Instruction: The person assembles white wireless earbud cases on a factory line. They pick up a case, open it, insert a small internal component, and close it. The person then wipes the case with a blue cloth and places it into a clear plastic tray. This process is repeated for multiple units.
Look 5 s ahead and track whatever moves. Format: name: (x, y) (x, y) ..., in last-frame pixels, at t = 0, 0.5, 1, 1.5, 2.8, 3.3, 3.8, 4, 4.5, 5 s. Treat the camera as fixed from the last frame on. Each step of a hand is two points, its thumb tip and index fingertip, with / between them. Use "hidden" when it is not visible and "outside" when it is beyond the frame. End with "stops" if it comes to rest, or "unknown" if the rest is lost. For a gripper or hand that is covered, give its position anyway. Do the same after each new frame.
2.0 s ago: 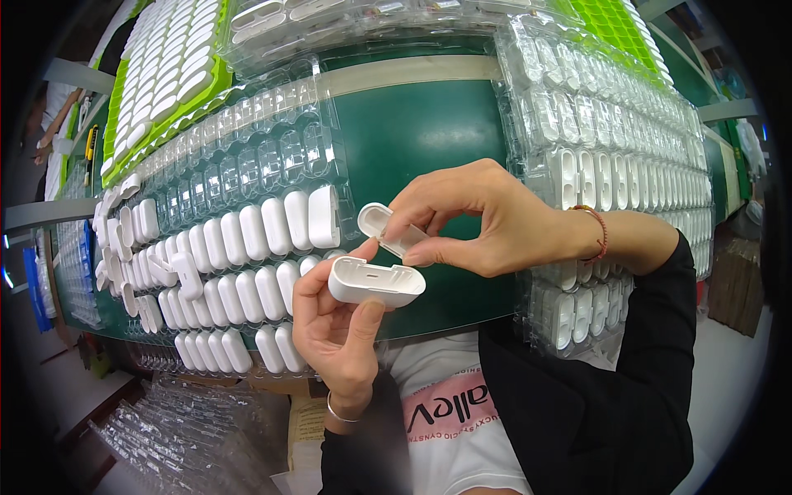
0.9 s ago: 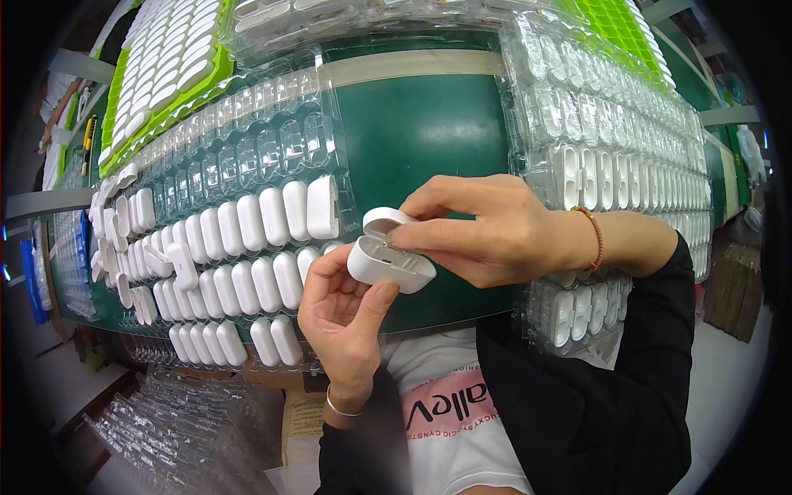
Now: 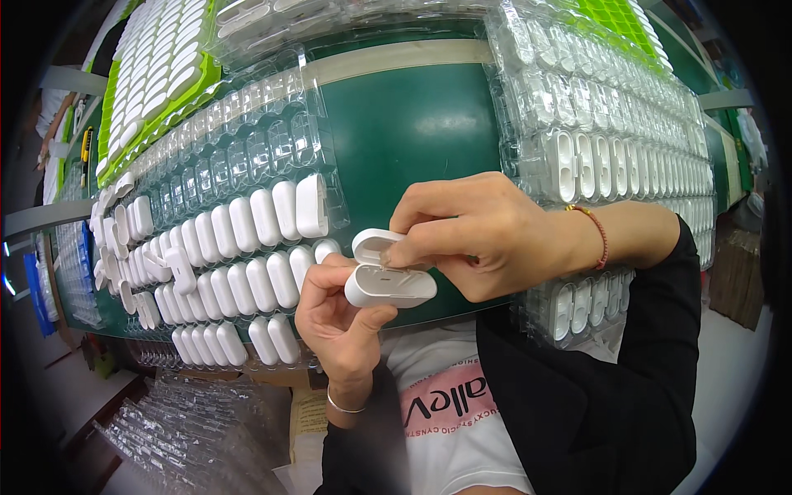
white earbud case body: (390, 287) (389, 282) (362, 268) outside outside hidden hidden hidden hidden hidden
white earbud case lid: (386, 247) (387, 243) (363, 230) outside outside hidden hidden hidden hidden hidden
white earbud case body: hidden hidden hidden hidden (170, 191) (363, 276) (376, 264) (378, 260) (364, 265) (370, 268)
white earbud case lid: hidden hidden hidden hidden (692, 108) (673, 59) (406, 205) (399, 218) (391, 220) (392, 220)
left hand: (396, 306)/(356, 273) (393, 301)/(356, 269) (371, 281)/(337, 260) (333, 292)/(318, 270) (172, 204)/(154, 186) (380, 290)/(345, 254) (376, 284)/(342, 236) (378, 281)/(346, 232) (367, 284)/(329, 239) (372, 284)/(333, 240)
right hand: (425, 254)/(404, 259) (416, 254)/(396, 254) (403, 275)/(378, 260) outside (694, 113)/(694, 104) (673, 54)/(666, 51) (423, 216)/(401, 200) (416, 224)/(398, 208) (416, 254)/(395, 230) (416, 252)/(399, 238)

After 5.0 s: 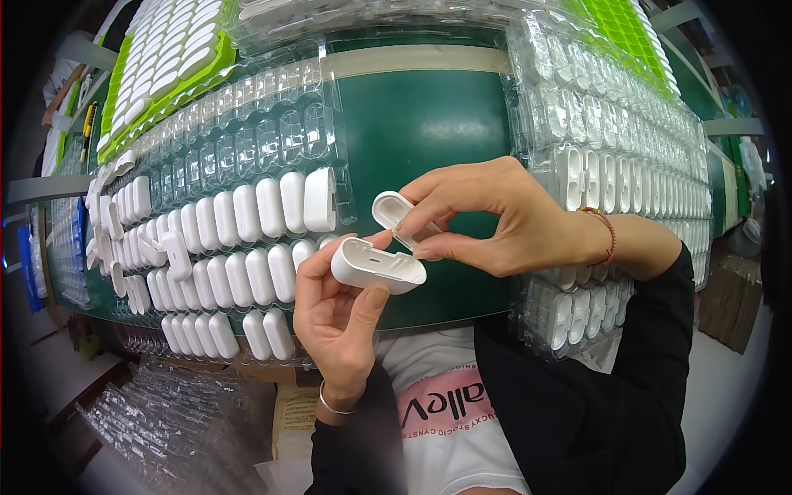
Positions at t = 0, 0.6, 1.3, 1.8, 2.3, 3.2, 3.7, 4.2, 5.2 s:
white earbud case body: (377, 267) (376, 267) (397, 264) (384, 270) (310, 32) outside stops
white earbud case lid: (405, 220) (407, 227) (403, 227) (380, 228) (304, 4) outside stops
white earbud case body: hidden hidden hidden hidden hidden hidden (128, 167) (225, 197) (397, 274)
white earbud case lid: hidden hidden hidden hidden hidden hidden hidden (695, 128) (552, 97)
left hand: (380, 283)/(342, 236) (373, 287)/(342, 238) (408, 282)/(371, 247) (398, 289)/(357, 254) (365, 300)/(347, 273) (147, 240)/(142, 233) (132, 175)/(120, 162) (221, 214)/(207, 179) (399, 289)/(356, 238)
right hand: (427, 254)/(412, 239) (427, 241)/(408, 231) (431, 245)/(428, 243) (426, 253)/(407, 238) (358, 22)/(347, 12) outside (664, 114)/(663, 108) (696, 139)/(696, 136) (577, 117)/(568, 108)

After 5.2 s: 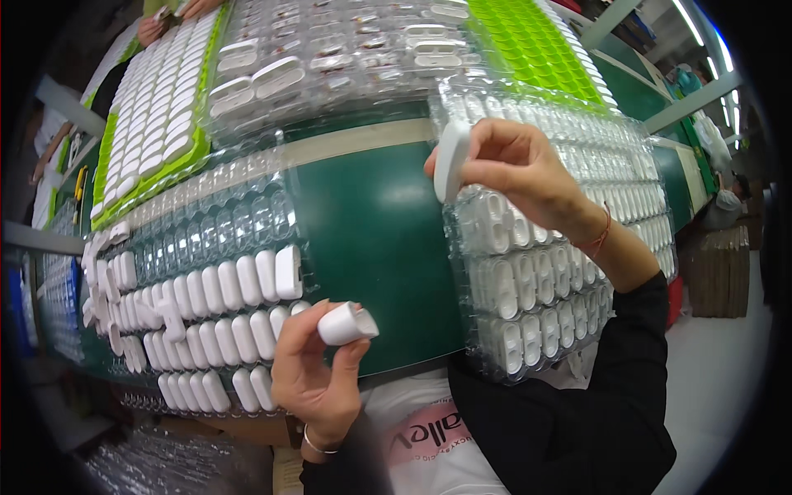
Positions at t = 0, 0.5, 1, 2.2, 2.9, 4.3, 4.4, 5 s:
white earbud case body: (348, 324) (323, 324) (326, 324) (332, 320) (341, 314) (468, 16) (464, 16) (469, 21)
white earbud case lid: (450, 161) (331, 292) (334, 291) (338, 286) (339, 285) (470, 1) stops
left hand: (351, 336)/(313, 299) (333, 334)/(300, 299) (334, 339)/(295, 304) (337, 336)/(302, 300) (343, 329)/(314, 294) (337, 333)/(328, 309) (333, 334)/(325, 310) (292, 297)/(283, 259)
right hand: (473, 173)/(467, 166) (368, 296)/(348, 285) (370, 315)/(347, 296) (370, 310)/(353, 293) (365, 300)/(352, 289) (477, 17)/(474, 11) (475, 15)/(472, 10) (548, 89)/(547, 83)

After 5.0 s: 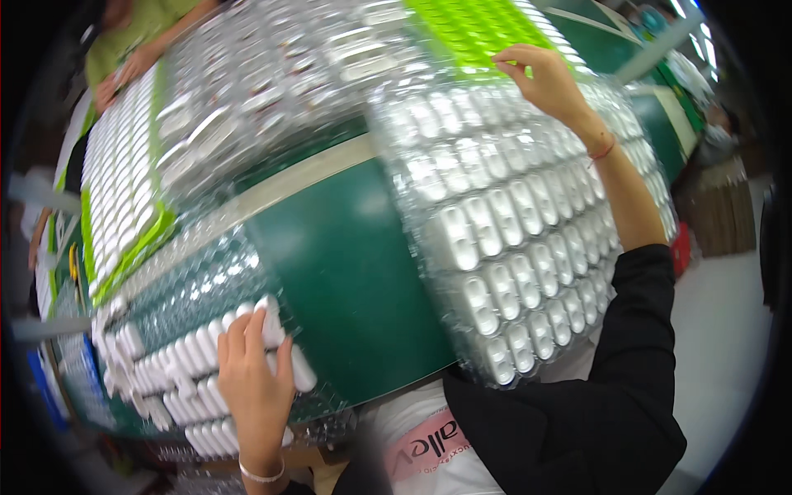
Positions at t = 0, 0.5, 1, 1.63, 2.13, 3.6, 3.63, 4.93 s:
white earbud case body: (270, 321) (257, 327) (281, 347) (316, 356) (314, 354) (322, 351) (322, 351) (329, 350)
white earbud case lid: hidden hidden (629, 118) (321, 281) (318, 333) (318, 328) stops
left hand: (278, 344)/(259, 312) (258, 343)/(253, 316) (280, 364)/(264, 332) (322, 372)/(287, 334) (319, 369)/(286, 341) (316, 368)/(290, 336) (317, 369)/(291, 336) (332, 366)/(300, 341)
right hand: (501, 65)/(499, 59) (622, 107)/(627, 112) (619, 119)/(621, 116) (346, 288)/(325, 271) (345, 340)/(324, 325) (348, 337)/(321, 330) (348, 337)/(321, 330) (353, 337)/(331, 333)

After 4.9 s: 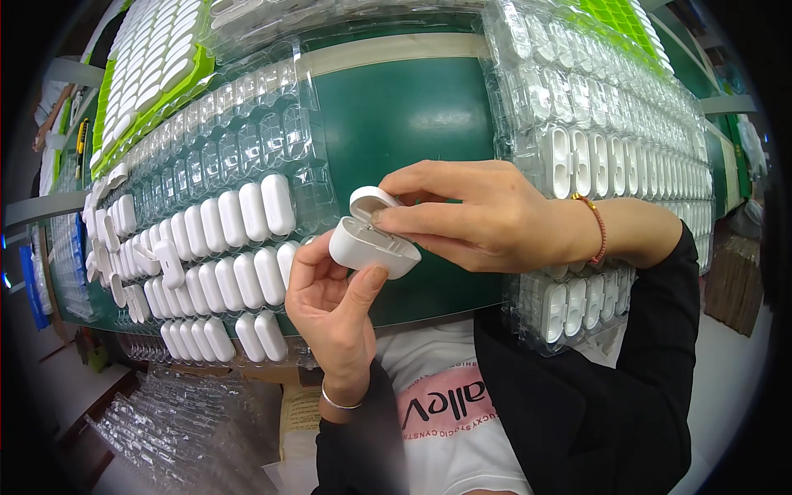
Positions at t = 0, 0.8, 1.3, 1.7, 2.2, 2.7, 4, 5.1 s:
white earbud case body: (374, 249) (372, 279) (376, 251) outside outside outside hidden hidden
white earbud case lid: (377, 207) (380, 238) (375, 208) outside outside outside hidden hidden
white earbud case body: (278, 204) (278, 204) (278, 204) (278, 204) (278, 204) (259, 203) (362, 258) (396, 268)
white earbud case lid: hidden hidden hidden hidden hidden hidden (427, 188) (404, 228)
left hand: (377, 268)/(340, 228) (369, 303)/(339, 239) (368, 273)/(340, 232) (347, 285)/(328, 252) (212, 293)/(202, 284) (258, 217)/(243, 182) (349, 276)/(333, 227) (402, 289)/(373, 249)
right hand: (416, 236)/(396, 222) (410, 257)/(388, 252) (425, 251)/(403, 237) outside outside (658, 90)/(657, 83) (447, 194)/(428, 178) (438, 232)/(417, 236)

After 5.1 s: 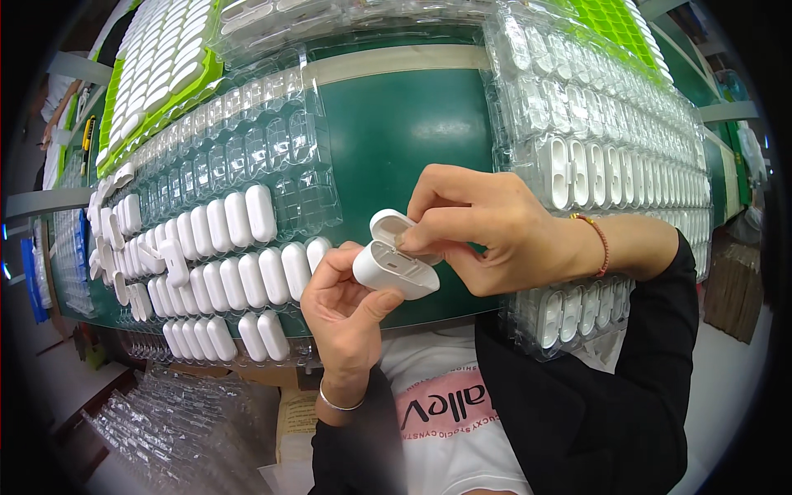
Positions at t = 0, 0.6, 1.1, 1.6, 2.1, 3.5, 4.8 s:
white earbud case body: (395, 272) (354, 238) outside outside outside hidden hidden
white earbud case lid: (403, 234) (346, 197) outside outside outside hidden hidden
white earbud case body: (261, 213) (261, 213) (261, 213) (261, 213) (244, 214) (383, 249) (388, 268)
white earbud case lid: hidden hidden hidden hidden hidden (515, 144) (400, 240)
left hand: (400, 292)/(373, 254) (359, 270)/(338, 240) (374, 291)/(370, 279) (298, 285)/(290, 274) (244, 226)/(226, 198) (370, 269)/(336, 209) (382, 288)/(350, 227)
right hand: (436, 238)/(416, 241) (402, 240)/(381, 227) outside outside (681, 103)/(681, 100) (520, 123)/(481, 100) (413, 251)/(372, 220)

